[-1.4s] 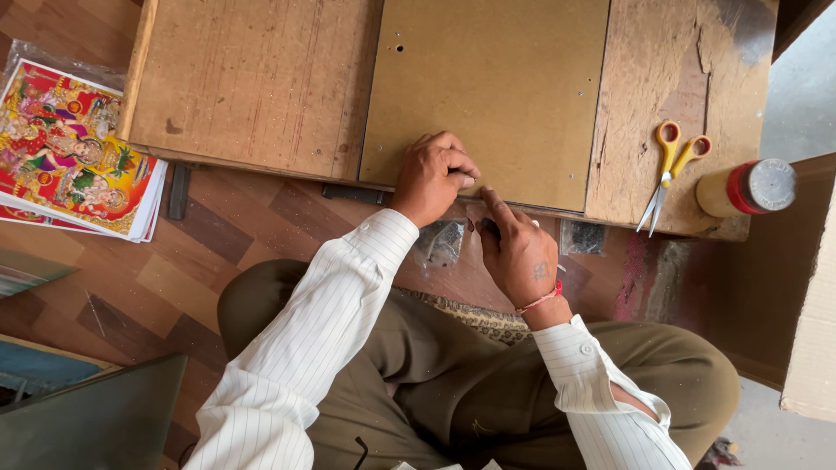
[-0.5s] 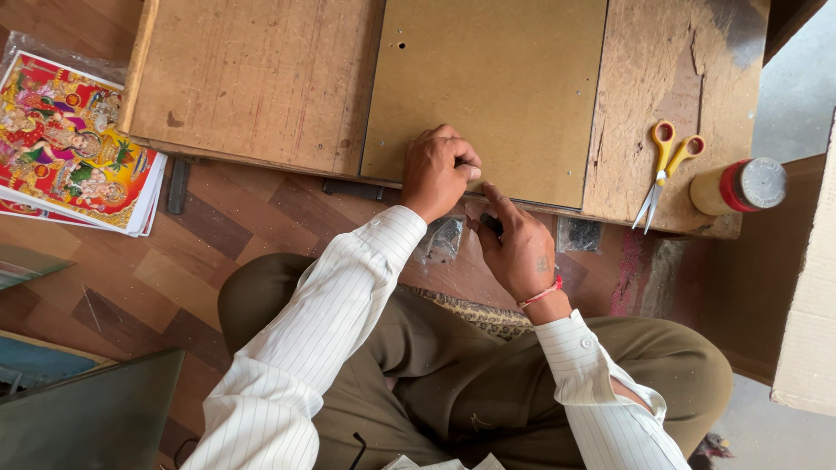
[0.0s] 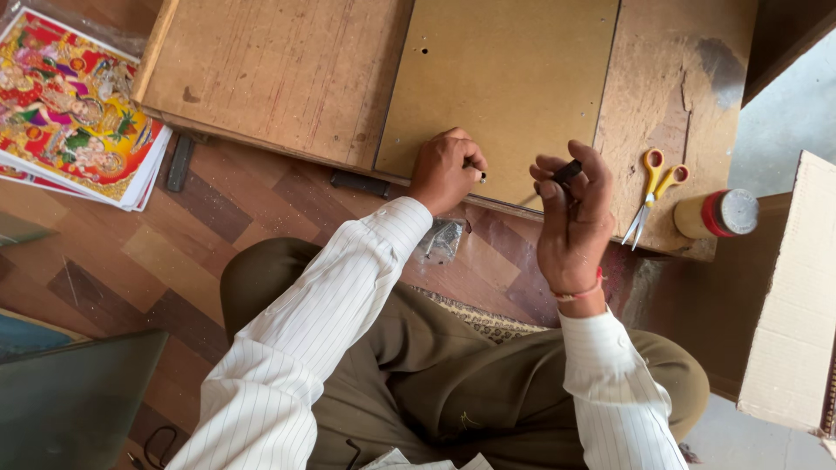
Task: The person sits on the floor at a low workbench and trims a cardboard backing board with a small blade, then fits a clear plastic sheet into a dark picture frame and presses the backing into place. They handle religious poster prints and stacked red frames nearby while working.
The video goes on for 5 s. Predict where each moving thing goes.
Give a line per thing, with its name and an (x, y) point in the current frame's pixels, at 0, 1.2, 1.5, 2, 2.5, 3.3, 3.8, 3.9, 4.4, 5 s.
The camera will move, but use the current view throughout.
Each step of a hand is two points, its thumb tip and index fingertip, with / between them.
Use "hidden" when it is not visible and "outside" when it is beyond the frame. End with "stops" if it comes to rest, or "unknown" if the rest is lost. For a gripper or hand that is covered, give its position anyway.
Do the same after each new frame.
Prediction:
black-handled screwdriver: (556, 178) (527, 183) (526, 181) (523, 179) (527, 179) (523, 183) (548, 173) (543, 173) (547, 172) (534, 176)
left hand: (478, 172)/(478, 169) (479, 178)/(475, 176) (480, 175)/(476, 175) (482, 175)/(477, 176) (485, 172)/(482, 172) (488, 166)/(490, 171) (501, 172)/(505, 178) (503, 170)/(505, 178) (506, 169)/(509, 177) (498, 173)/(505, 178)
right hand: (549, 182)/(575, 145) (523, 181)/(552, 164) (522, 181)/(555, 158) (525, 176)/(543, 158) (531, 182)/(555, 149) (535, 196)/(542, 186) (549, 162)/(549, 177) (543, 161)/(551, 170) (543, 160)/(552, 169) (549, 183)/(550, 181)

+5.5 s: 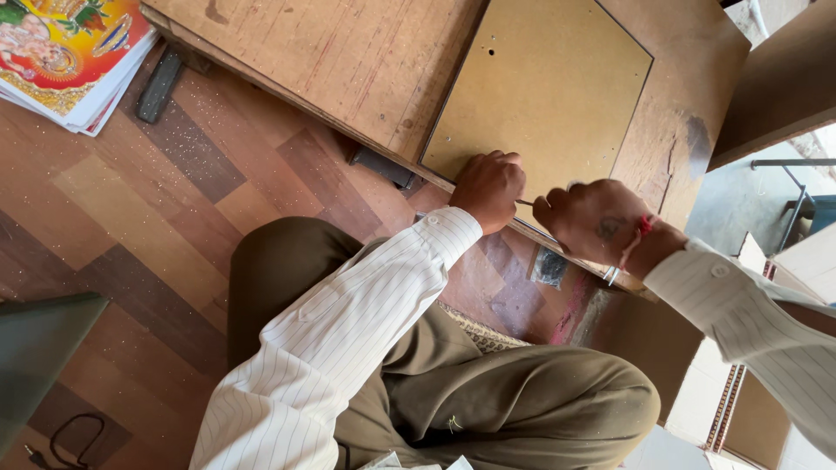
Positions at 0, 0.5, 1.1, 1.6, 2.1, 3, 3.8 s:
right hand: (555, 221)/(556, 208) (541, 206)/(551, 201) (546, 208)/(548, 215) (550, 219)/(545, 215) (562, 225)/(546, 215) (552, 220)/(545, 216) (542, 216)/(545, 220)

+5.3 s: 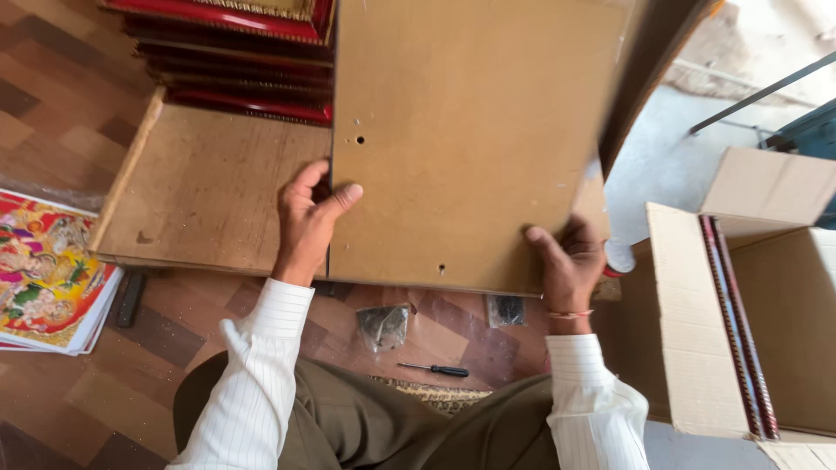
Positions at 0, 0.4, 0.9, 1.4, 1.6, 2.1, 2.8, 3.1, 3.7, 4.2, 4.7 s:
red and gold frame with deity picture: (468, 137) (464, 311) (458, 339) (470, 332) (502, 310) outside (772, 307) (730, 303) (703, 286) (715, 259) (715, 259)
empty red frame with black back: (229, 10) (229, 10) (229, 10) (229, 10) (229, 10) (229, 10) (229, 10) (229, 10) (229, 10) (229, 10) outside
left hand: (356, 187)/(349, 171) (330, 248)/(330, 193) (325, 287)/(362, 287) (338, 287)/(373, 278) (343, 240)/(359, 241) (323, 290)/(327, 282) (316, 292)/(319, 286) (313, 293)/(315, 288) (325, 299)/(327, 291) (333, 234)/(328, 241) (249, 7)/(251, 26)
right hand: (532, 225)/(550, 213) (602, 251)/(618, 258) (604, 288)/(595, 279) (586, 367)/(557, 355) (638, 375)/(607, 357) outside (828, 289)/outside (752, 300)/(754, 309) (721, 302)/(715, 316) (696, 249)/(703, 243) (443, 260)/(446, 250)

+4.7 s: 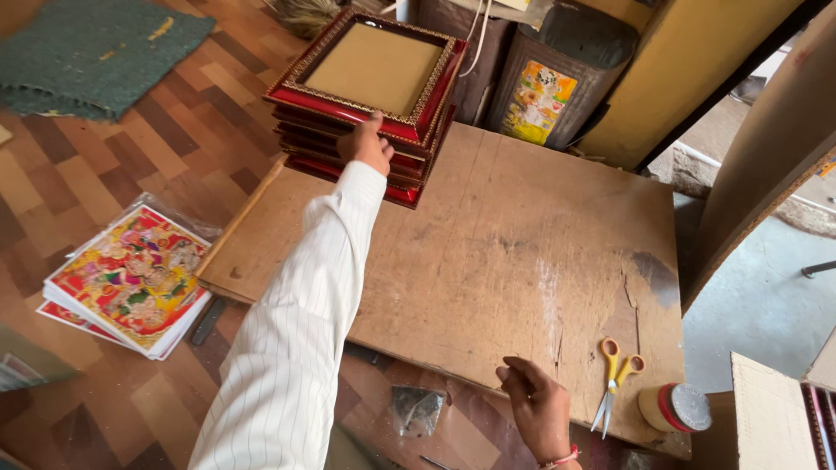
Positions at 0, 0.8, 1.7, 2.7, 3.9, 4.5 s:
black-handled screwdriver: (435, 463) (435, 463) (435, 463) (435, 463) outside (398, 269)
empty red frame with black back: (371, 70) (364, 102) (492, 312) (436, 374) (449, 299) (449, 299)
brown backing board: (372, 69) (366, 100) (482, 306) (438, 368) (450, 296) (450, 296)
left hand: (378, 110)/(375, 122) (335, 137)/(339, 135) (300, 282)/(313, 258) (338, 322)/(350, 305) (369, 276)/(364, 267) (381, 273)/(379, 266)
right hand: (503, 370)/(509, 358) (504, 366)/(509, 356) (639, 436)/(630, 384) (584, 425)/(570, 413) outside/(465, 460) (416, 273)/(415, 273)

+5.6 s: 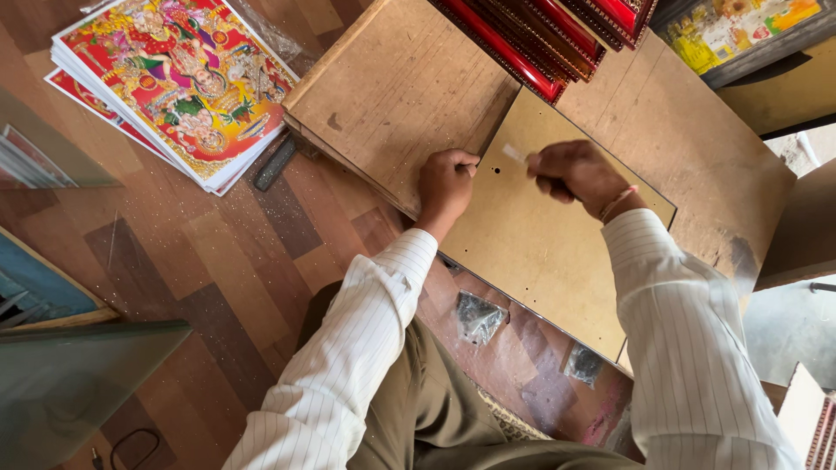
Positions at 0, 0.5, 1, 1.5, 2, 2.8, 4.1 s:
black-handled screwdriver: (528, 162) (524, 179) (530, 178) (591, 185) (732, 359) (676, 59) (485, 336)
brown backing board: (555, 222) (555, 222) (556, 220) (566, 223) (605, 196) outside hidden
left hand: (472, 166)/(476, 161) (474, 163)/(475, 157) (471, 166)/(475, 157) (509, 177)/(501, 160) (493, 147)/(495, 132) (483, 149)/(476, 145) (216, 333)/(196, 313)
right hand: (531, 157)/(535, 176) (517, 174)/(530, 184) (530, 174)/(532, 191) (570, 196)/(583, 186) (696, 343)/(685, 332) (677, 33)/(650, 46) (482, 320)/(482, 310)

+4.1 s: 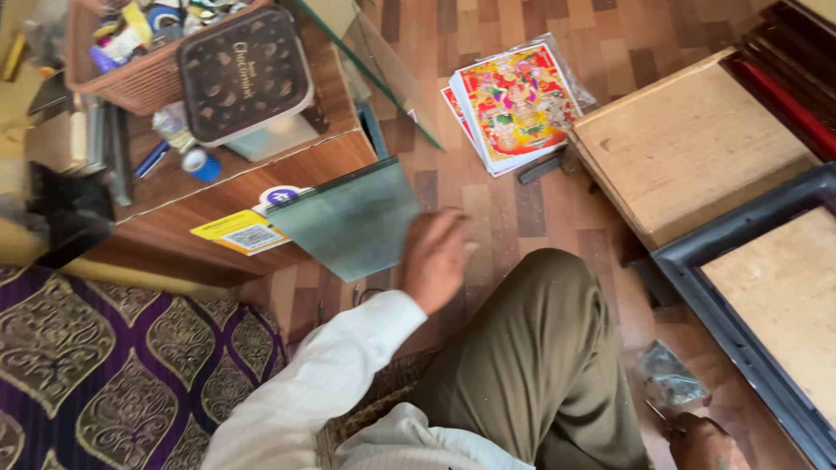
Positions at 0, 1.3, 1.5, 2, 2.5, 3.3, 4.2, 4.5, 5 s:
clear glass sheet: (353, 219) (374, 218) (377, 219) (367, 221) (368, 218) (396, 223) (506, 165) (646, 240) (772, 361)
left hand: (468, 241)/(469, 219) (376, 178)/(369, 168) (376, 176)/(369, 168) (366, 183)/(361, 173) (374, 194)/(362, 171) (347, 208)/(332, 183) (417, 54)/(418, 63) (590, 64)/(592, 75) (789, 253)/(788, 240)
right hand: (666, 424)/(670, 414) (663, 417)/(681, 409) (662, 416)/(680, 409) (662, 416)/(678, 408) (565, 262)/(590, 244) (471, 168)/(468, 165) (639, 201)/(632, 175) (709, 341)/(705, 315) (738, 447)/(767, 425)

